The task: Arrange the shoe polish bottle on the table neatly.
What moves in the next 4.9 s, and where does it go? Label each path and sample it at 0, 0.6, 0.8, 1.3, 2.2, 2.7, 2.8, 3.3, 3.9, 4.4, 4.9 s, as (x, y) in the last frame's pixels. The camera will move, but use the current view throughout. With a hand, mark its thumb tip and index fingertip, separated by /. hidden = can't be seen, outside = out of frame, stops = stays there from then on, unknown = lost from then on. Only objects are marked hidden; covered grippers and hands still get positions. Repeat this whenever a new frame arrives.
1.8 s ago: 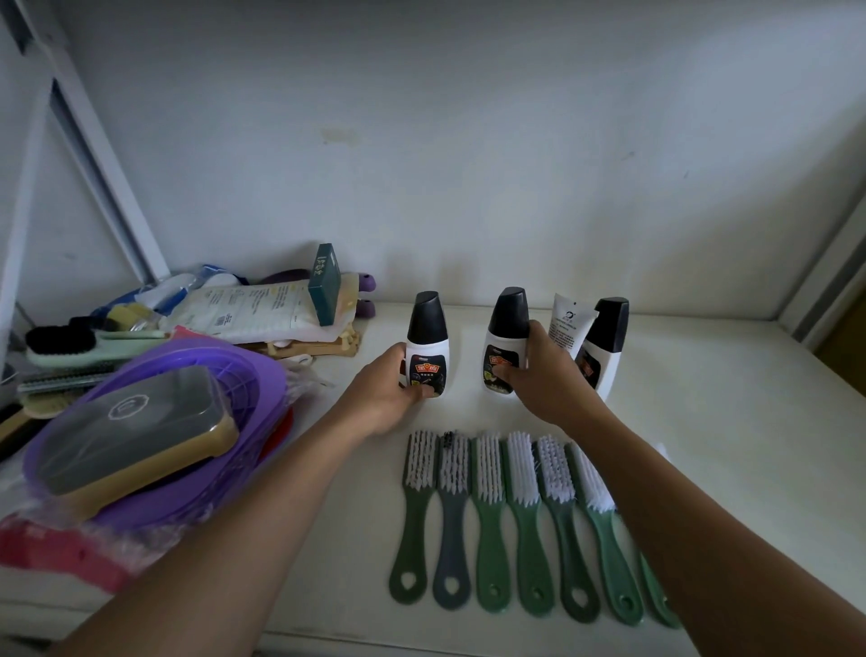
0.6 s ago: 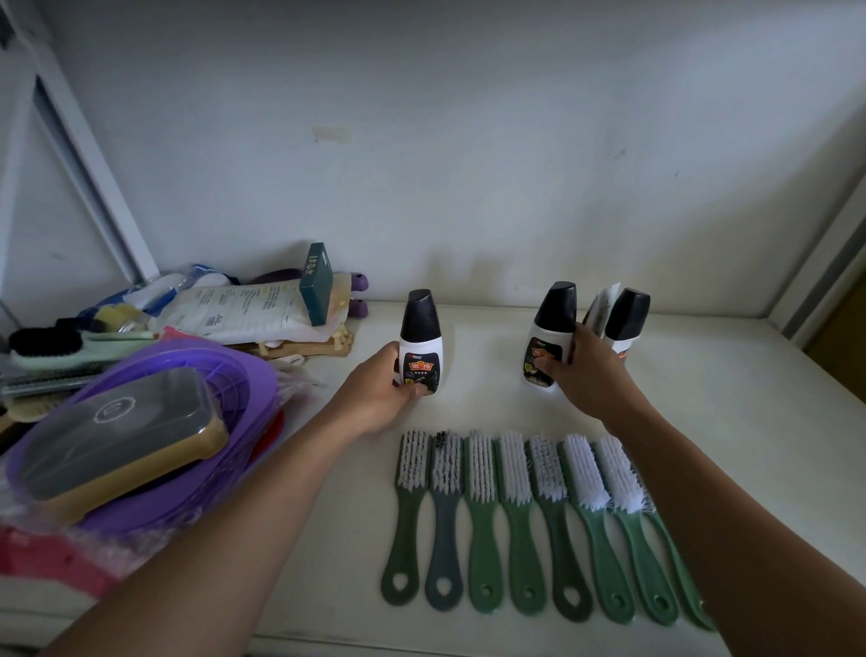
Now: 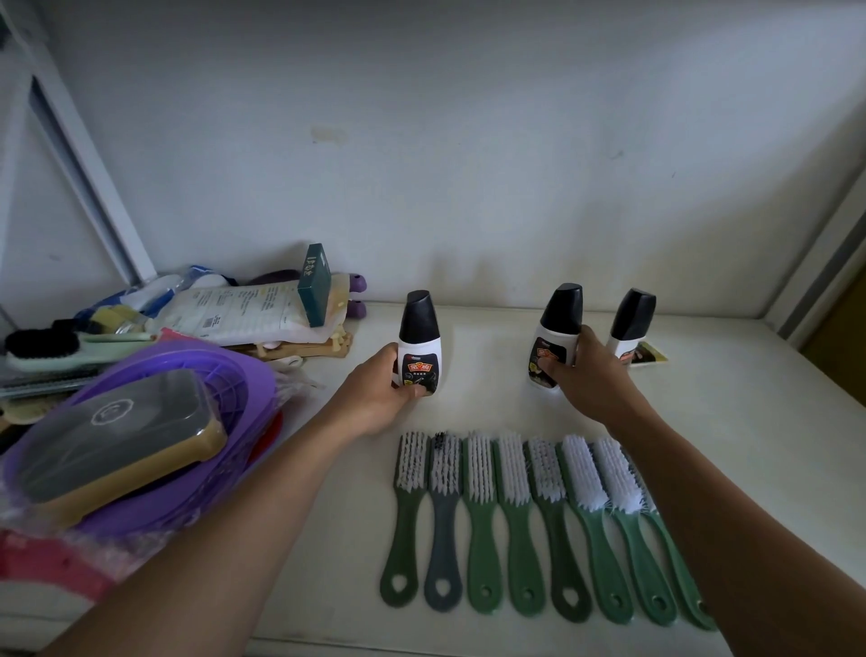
white shoe polish bottle with black cap: (556, 337) (530, 340) (515, 340) (503, 339) (492, 343) stops
white shoe polish bottle with black cap: (625, 337) (625, 337) (625, 337) (625, 337) (625, 337) (625, 337) (625, 337) (625, 337) (625, 337) (593, 349) (592, 356)
right hand: (547, 359)/(563, 343) (521, 364)/(523, 349) (505, 365)/(511, 349) (498, 371)/(501, 350) (488, 375)/(492, 354) (490, 376)/(493, 354) (490, 375)/(493, 353) (490, 378)/(499, 351) (602, 330)/(650, 282) (551, 365)/(569, 351) (555, 374)/(558, 366)

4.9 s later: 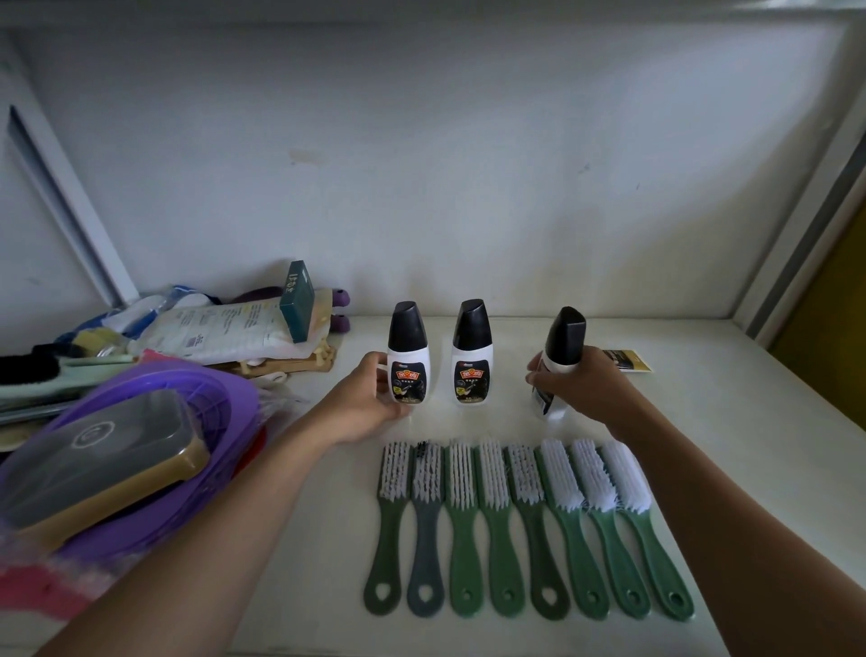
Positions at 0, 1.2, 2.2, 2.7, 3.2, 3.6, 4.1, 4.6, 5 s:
black and yellow tube: (616, 360) (616, 360) (593, 358) (598, 374) (614, 370) (614, 356) stops
right hand: (532, 380)/(534, 372) (531, 398)/(542, 389) (601, 370)/(583, 350) (586, 360)/(586, 376) (607, 369)/(630, 371) (593, 374)/(613, 382) (594, 387)/(598, 362) (592, 386)/(597, 362) (607, 389)/(636, 376)

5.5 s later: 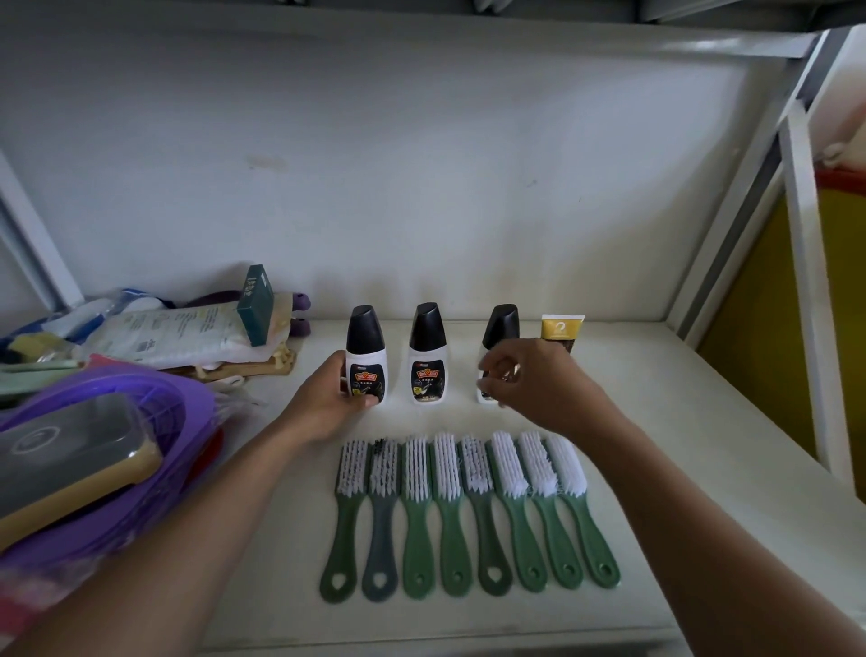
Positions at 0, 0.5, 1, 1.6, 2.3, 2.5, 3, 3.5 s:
left hand: (379, 399)/(368, 365) (367, 399)/(360, 367) (369, 400)/(361, 368) (352, 409)/(327, 366) (350, 426)/(328, 378) (348, 429)/(329, 384) (338, 429)/(318, 385) (361, 423)/(342, 383)
right hand: (481, 381)/(480, 370) (429, 367)/(452, 300) (421, 383)/(436, 367) (452, 388)/(465, 342) (494, 389)/(515, 384) (484, 393)/(503, 382) (478, 391)/(497, 379) (539, 395)/(545, 404)

